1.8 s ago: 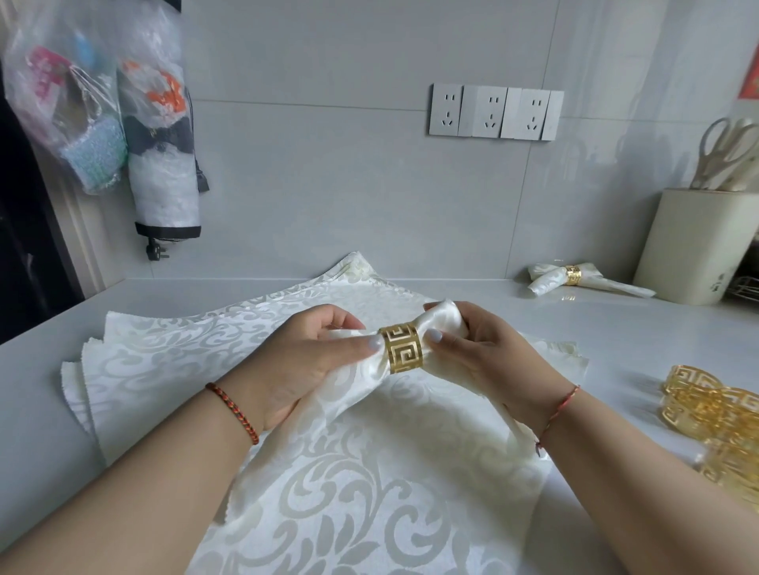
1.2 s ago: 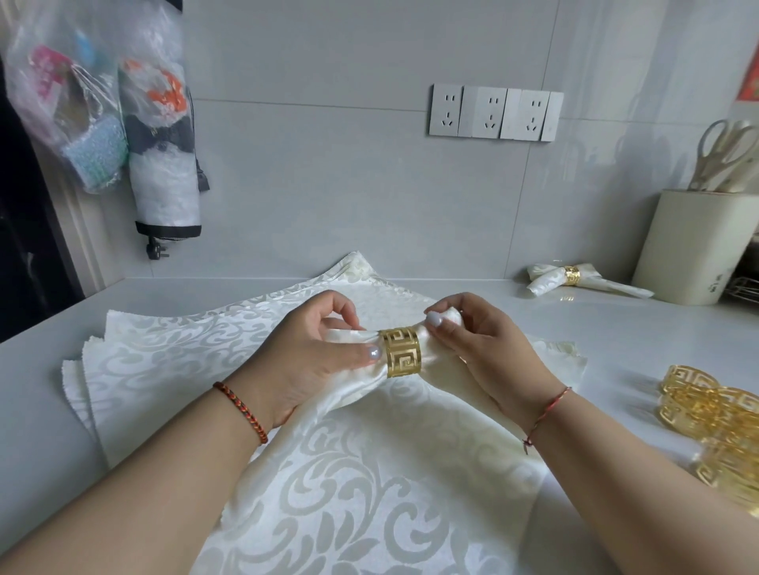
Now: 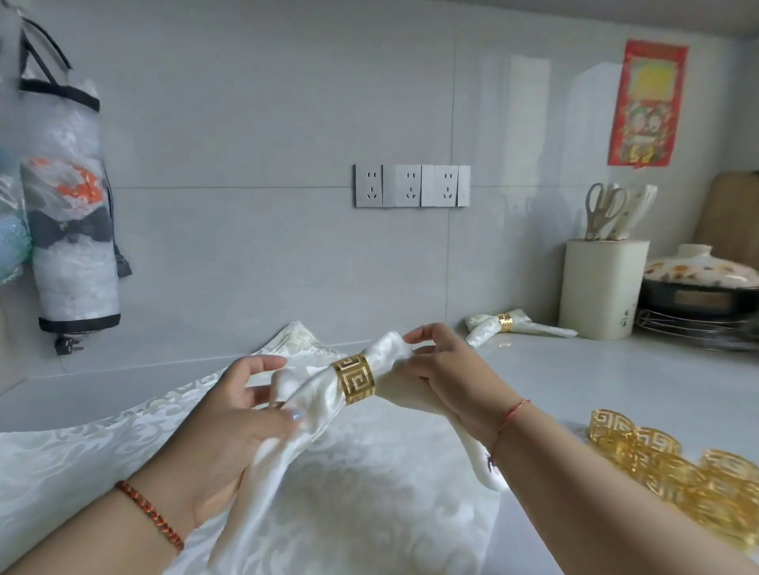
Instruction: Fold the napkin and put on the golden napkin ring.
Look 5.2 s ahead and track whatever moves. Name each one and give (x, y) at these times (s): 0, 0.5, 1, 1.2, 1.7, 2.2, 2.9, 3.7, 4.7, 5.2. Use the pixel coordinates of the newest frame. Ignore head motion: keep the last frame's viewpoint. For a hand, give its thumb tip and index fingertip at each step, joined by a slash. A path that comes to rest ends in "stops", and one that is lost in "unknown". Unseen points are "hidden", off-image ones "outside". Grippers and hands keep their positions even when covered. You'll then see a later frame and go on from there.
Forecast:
white patterned napkin: (338, 389) (491, 337) (512, 330) (506, 330) (508, 331) stops
golden napkin ring: (355, 378) (506, 334) (522, 327) stops
white patterned napkin: (332, 474) (332, 474) (332, 474) (332, 474) (332, 474) (332, 474) (332, 474) (332, 474) (263, 525) outside
left hand: (305, 426)/(296, 367) (475, 344)/(457, 326) (493, 332)/(492, 321) (492, 335)/(485, 320) (489, 335)/(487, 330) (460, 357)/(443, 341) outside/(294, 531) outside outside outside
right hand: (398, 367)/(400, 344) (538, 322)/(540, 325) (555, 321)/(548, 315) (543, 321)/(536, 318) (547, 319)/(541, 313) (494, 329)/(488, 330) outside/(315, 533) outside outside outside

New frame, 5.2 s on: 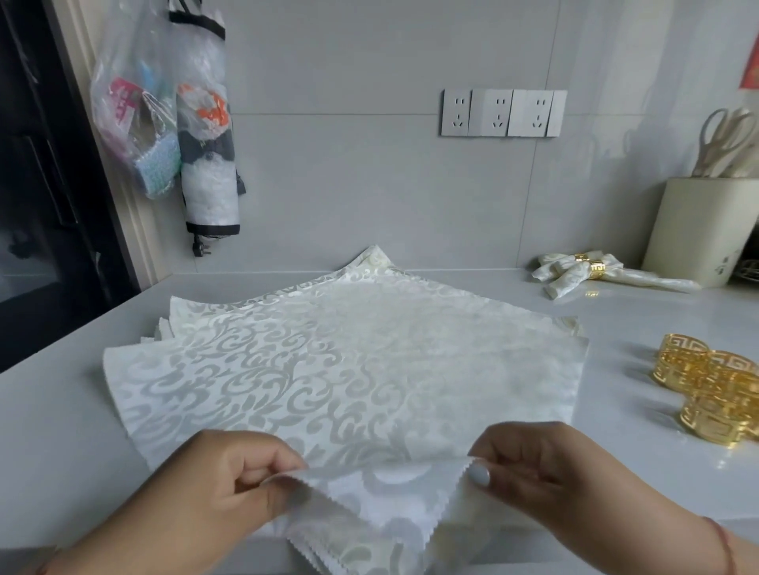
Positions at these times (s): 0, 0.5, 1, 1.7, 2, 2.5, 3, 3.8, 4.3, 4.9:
white patterned napkin: (362, 373) (338, 338) (326, 362) (333, 358) (346, 358) (384, 346) (372, 346) stops
left hand: (313, 492)/(314, 479) (267, 426)/(264, 434) (290, 323)/(274, 322) (302, 313)/(287, 316) (314, 304)/(298, 304) (358, 296)/(351, 293) (347, 290)/(360, 292) (365, 305)/(357, 298) (352, 304)/(356, 307) (365, 313)/(364, 303)
right hand: (460, 461)/(478, 488) (411, 360)/(436, 404) (360, 308)/(376, 315) (361, 302)/(379, 301) (393, 314)/(420, 318) (406, 298)/(423, 302) (393, 288)/(384, 293) (379, 303)/(386, 299) (391, 304)/(388, 304) (382, 310)/(391, 303)

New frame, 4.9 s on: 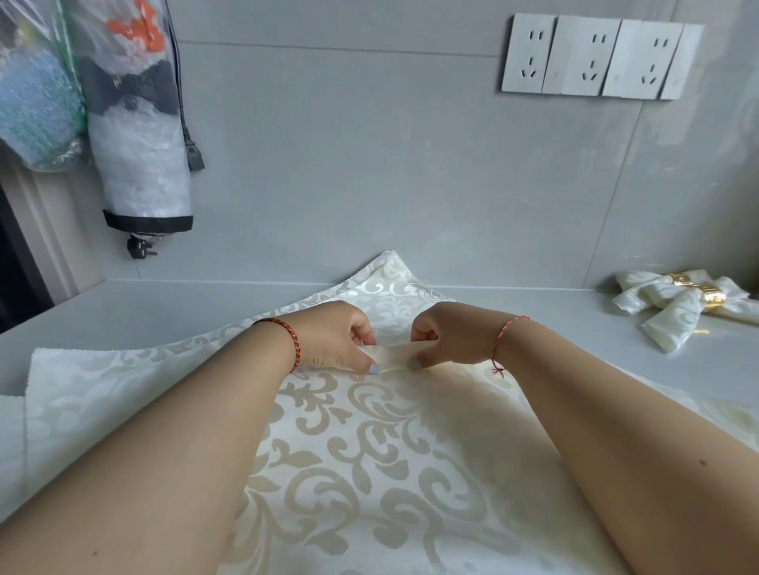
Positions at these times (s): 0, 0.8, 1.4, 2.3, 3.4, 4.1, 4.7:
white patterned napkin: (391, 433) (394, 440) (396, 437) (393, 465) (396, 485) (402, 516) (409, 509)
left hand: (379, 369)/(377, 350) (360, 376)/(368, 380) (363, 389)/(359, 373) (351, 401)/(344, 408) (338, 436)/(331, 437) (318, 464)/(321, 493) (331, 478)/(340, 480)
right hand: (405, 364)/(419, 354) (429, 371)/(433, 371) (427, 393)/(424, 373) (444, 410)/(450, 393) (466, 438)/(458, 418) (507, 455)/(479, 463) (501, 466)/(489, 470)

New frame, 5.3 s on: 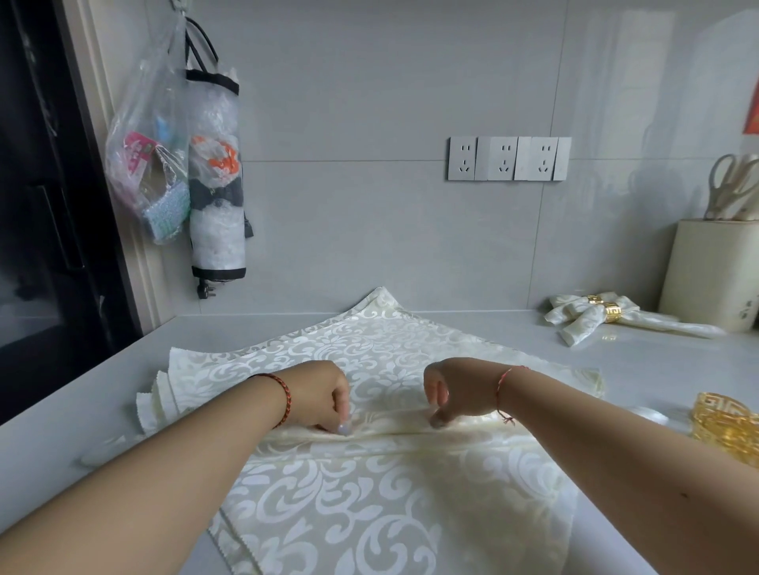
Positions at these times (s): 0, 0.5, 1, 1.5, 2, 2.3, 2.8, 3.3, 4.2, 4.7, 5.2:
white patterned napkin: (389, 427) (387, 432) (384, 443) (366, 445) (341, 445) (339, 452) (340, 521) (328, 533) (393, 499) (446, 485) (449, 504)
left hand: (348, 428)/(345, 421) (337, 427)/(344, 428) (352, 475)/(379, 422) (318, 441)/(336, 453) (309, 447)/(293, 439) (299, 461)/(288, 449) (270, 558)/(272, 509) (295, 541)/(275, 555) (392, 440)/(371, 458) (409, 451)/(397, 486) (453, 471)/(424, 477)
right hand: (430, 424)/(430, 405) (447, 412)/(436, 418) (434, 466)/(395, 423) (403, 449)/(413, 465) (373, 444)/(392, 433) (381, 448)/(406, 439) (406, 510)/(422, 482) (409, 507)/(353, 521) (375, 469)/(402, 468) (425, 439)/(451, 485) (446, 479)/(466, 493)

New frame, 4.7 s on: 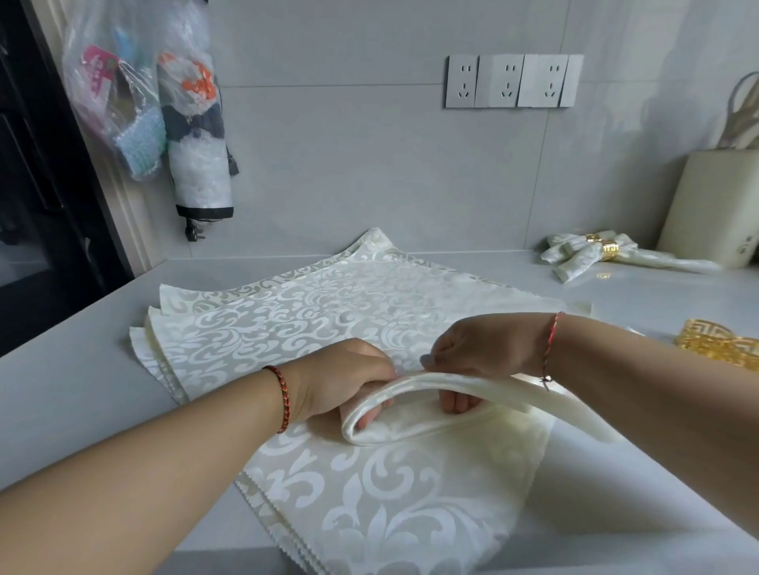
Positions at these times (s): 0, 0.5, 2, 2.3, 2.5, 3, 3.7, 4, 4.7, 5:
white patterned napkin: (433, 401) (436, 418) (474, 419) (476, 416) (471, 416) (482, 440) (442, 434) (440, 431) (431, 397) (426, 382)
left hand: (398, 372)/(386, 401) (440, 389)/(412, 395) (443, 461)/(419, 437) (446, 454)/(416, 451) (429, 503)/(410, 462) (410, 444)/(447, 400) (439, 402)/(376, 411) (441, 432)/(416, 404) (419, 402)/(428, 389) (411, 385)/(423, 351)
right hand: (413, 361)/(438, 401) (433, 396)/(452, 409) (508, 381)/(525, 372) (536, 351)/(541, 339) (532, 351)/(530, 363) (509, 394)/(500, 387) (427, 405)/(437, 397) (428, 416)/(442, 396) (459, 380)/(462, 353) (459, 390)/(439, 348)

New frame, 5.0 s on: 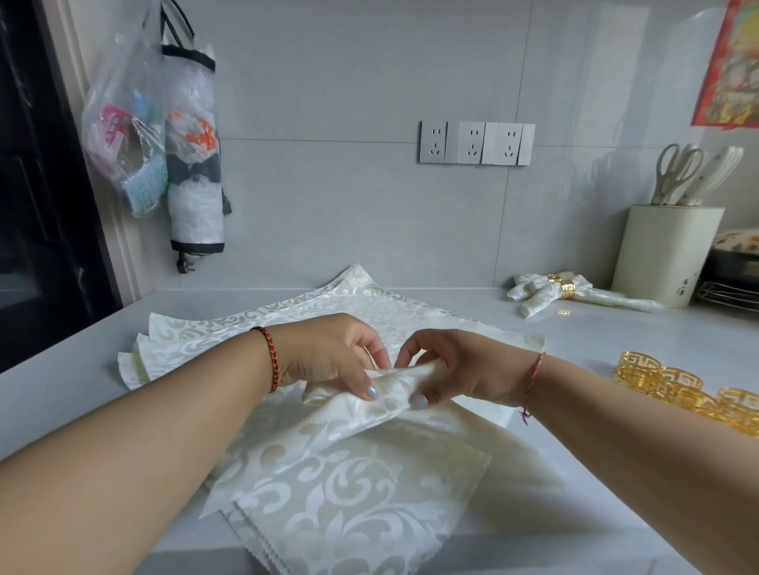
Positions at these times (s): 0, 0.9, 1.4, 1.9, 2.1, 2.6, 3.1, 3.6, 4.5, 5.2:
white patterned napkin: (385, 401) (434, 403) (431, 399) (373, 350) (360, 341) (359, 335) (370, 352) (373, 362) (369, 378) (367, 385)
golden napkin ring: (636, 377) (636, 377) (630, 382) (505, 295) (488, 299) (482, 329) (463, 344) (422, 347) (415, 352) (404, 360)
left hand: (372, 404)/(384, 374) (411, 405)/(460, 399) (420, 409)/(461, 394) (364, 365)/(400, 339) (343, 362)/(374, 332) (341, 354)/(370, 327) (343, 368)/(379, 344) (353, 372)/(400, 334) (352, 393)/(403, 356) (364, 389)/(395, 363)
right hand: (412, 408)/(398, 372) (604, 371)/(590, 347) (653, 393)/(599, 368) (511, 310)/(498, 285) (485, 320)/(491, 296) (480, 344)/(488, 322) (469, 365)/(471, 335) (416, 365)/(431, 341) (413, 370)/(423, 341) (405, 385)/(404, 341)

